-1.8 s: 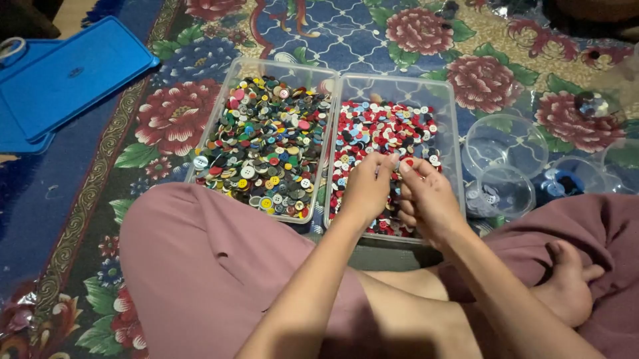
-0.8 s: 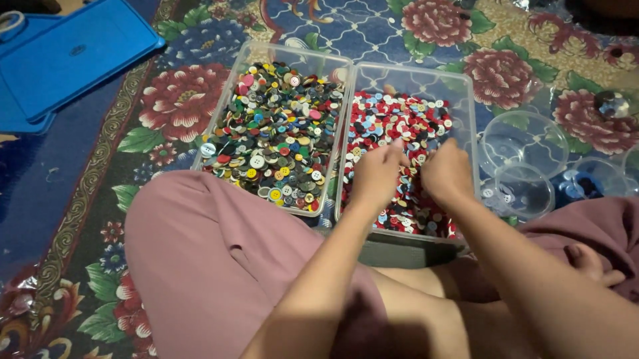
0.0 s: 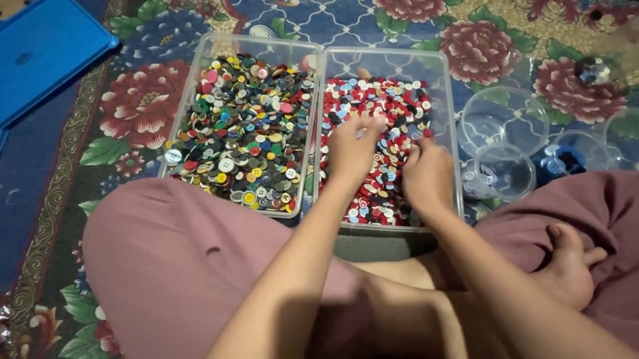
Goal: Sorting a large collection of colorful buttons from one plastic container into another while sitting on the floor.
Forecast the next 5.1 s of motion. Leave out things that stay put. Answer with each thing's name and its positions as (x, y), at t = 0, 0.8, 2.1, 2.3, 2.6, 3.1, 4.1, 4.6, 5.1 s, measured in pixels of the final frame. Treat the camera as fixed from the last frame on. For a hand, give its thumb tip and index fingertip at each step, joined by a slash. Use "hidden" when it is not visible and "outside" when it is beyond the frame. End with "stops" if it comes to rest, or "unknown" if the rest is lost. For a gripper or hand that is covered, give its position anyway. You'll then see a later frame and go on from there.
handful of grey-blue buttons: hidden (364, 152) (551, 151) hidden hidden hidden hidden hidden hidden
left hand: (383, 121)/(378, 126) (348, 115)/(367, 129) (534, 123)/(545, 126) (528, 126)/(540, 131) (529, 136)/(548, 152) (550, 150)/(537, 135) (376, 184)/(361, 147) (387, 181)/(360, 165) (355, 146)/(355, 120)
right hand: (417, 148)/(415, 146) (413, 145)/(420, 139) (594, 135)/(572, 140) (596, 144)/(564, 148) (591, 158)/(589, 147) (579, 153)/(610, 142) (405, 181)/(395, 156) (383, 185)/(392, 199) (438, 170)/(439, 135)

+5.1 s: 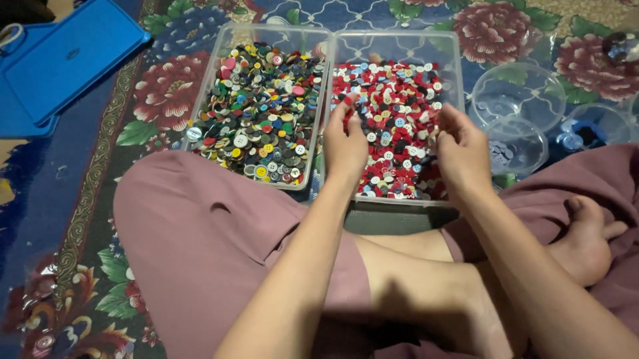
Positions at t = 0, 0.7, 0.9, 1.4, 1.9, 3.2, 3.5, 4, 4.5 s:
left hand: (356, 119)/(356, 94) (368, 133)/(371, 122) (380, 153)/(357, 115) (361, 174)/(345, 163) (390, 153)/(375, 151) (371, 148)/(377, 134) (363, 146)/(369, 139) (400, 144)/(400, 134) (402, 132)/(391, 133)
right hand: (439, 140)/(440, 106) (407, 150)/(403, 141) (405, 152)/(410, 143) (396, 174)/(415, 184) (390, 146)/(404, 161) (434, 149)/(419, 118) (435, 148)/(436, 115) (406, 146)/(410, 142) (408, 145)/(406, 141)

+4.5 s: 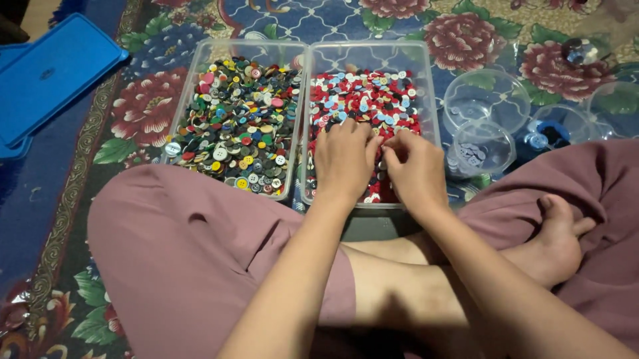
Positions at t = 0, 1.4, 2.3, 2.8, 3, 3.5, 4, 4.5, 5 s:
left hand: (380, 139)/(370, 141) (339, 134)/(343, 104) (372, 185)/(366, 192) (330, 136)/(339, 109) (334, 138)/(352, 113) (353, 140)/(323, 106) (372, 149)/(389, 135) (353, 148)/(344, 108) (353, 145)/(350, 138)
right hand: (386, 152)/(385, 148) (418, 139)/(414, 137) (371, 180)/(380, 189) (410, 123)/(402, 116) (415, 123)/(405, 117) (402, 141)/(394, 133) (414, 133)/(406, 125) (410, 138)/(401, 131) (390, 155)/(381, 149)

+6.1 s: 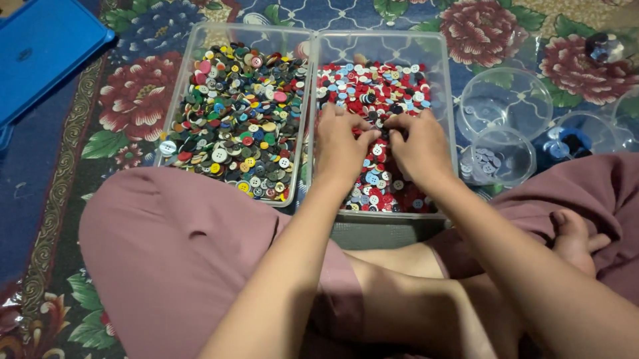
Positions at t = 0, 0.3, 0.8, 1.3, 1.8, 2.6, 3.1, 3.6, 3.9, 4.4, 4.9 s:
left hand: (375, 134)/(369, 133) (364, 117)/(359, 128) (373, 117)/(357, 112) (358, 124)/(368, 123) (365, 134)/(368, 129) (384, 169)/(387, 165) (358, 157)/(370, 150) (340, 165)/(337, 162) (349, 192)/(344, 189) (339, 194)/(344, 178) (345, 183)/(353, 180)
right hand: (394, 134)/(387, 128) (383, 132)/(382, 122) (403, 107)/(395, 120) (406, 127)/(401, 143) (413, 143)/(412, 165) (420, 138)/(408, 149) (417, 136)/(402, 146) (386, 213)/(375, 204) (386, 138)/(382, 126) (376, 183)/(369, 170) (383, 176)/(382, 169)

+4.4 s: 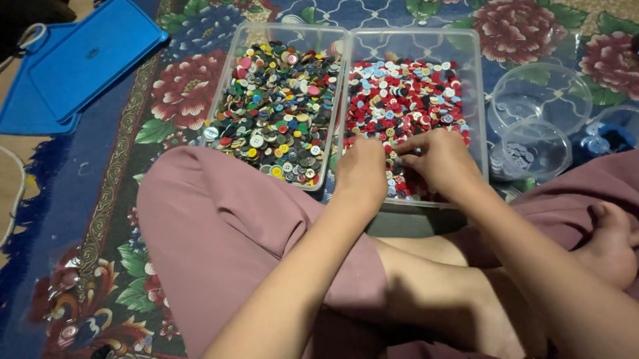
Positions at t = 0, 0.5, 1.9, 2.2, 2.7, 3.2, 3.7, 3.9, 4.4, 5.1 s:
left hand: (365, 176)/(370, 162) (371, 165)/(379, 164) (373, 108)/(381, 111) (356, 98)/(375, 110) (387, 125)/(392, 114) (383, 154)/(393, 128) (383, 150)/(396, 127) (382, 158)/(389, 137) (424, 136)/(427, 130) (396, 118)/(394, 124)
right hand: (401, 168)/(394, 156) (408, 161)/(408, 154) (437, 124)/(421, 140) (428, 128)/(421, 146) (389, 178)/(383, 161) (396, 170)/(384, 149) (406, 159)/(405, 136) (421, 155)/(439, 136) (437, 148)/(439, 147) (418, 140)/(412, 136)

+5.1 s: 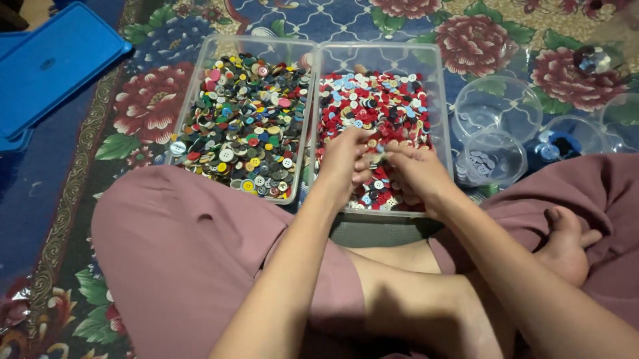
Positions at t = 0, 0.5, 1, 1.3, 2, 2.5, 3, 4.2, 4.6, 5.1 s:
left hand: (367, 132)/(366, 138) (351, 128)/(357, 136) (350, 173)/(346, 177) (363, 200)/(351, 189) (350, 134)/(356, 145) (359, 172)/(347, 155) (344, 199)/(339, 178) (342, 149)/(358, 149) (348, 156)/(350, 158) (365, 130)/(363, 134)
right hand: (390, 153)/(384, 149) (380, 180)/(378, 175) (402, 198)/(420, 186) (383, 192)/(395, 212) (397, 139)/(399, 147) (383, 174)/(387, 181) (391, 196)/(402, 199) (406, 172)/(408, 159) (394, 182)/(381, 176) (398, 175)/(392, 170)

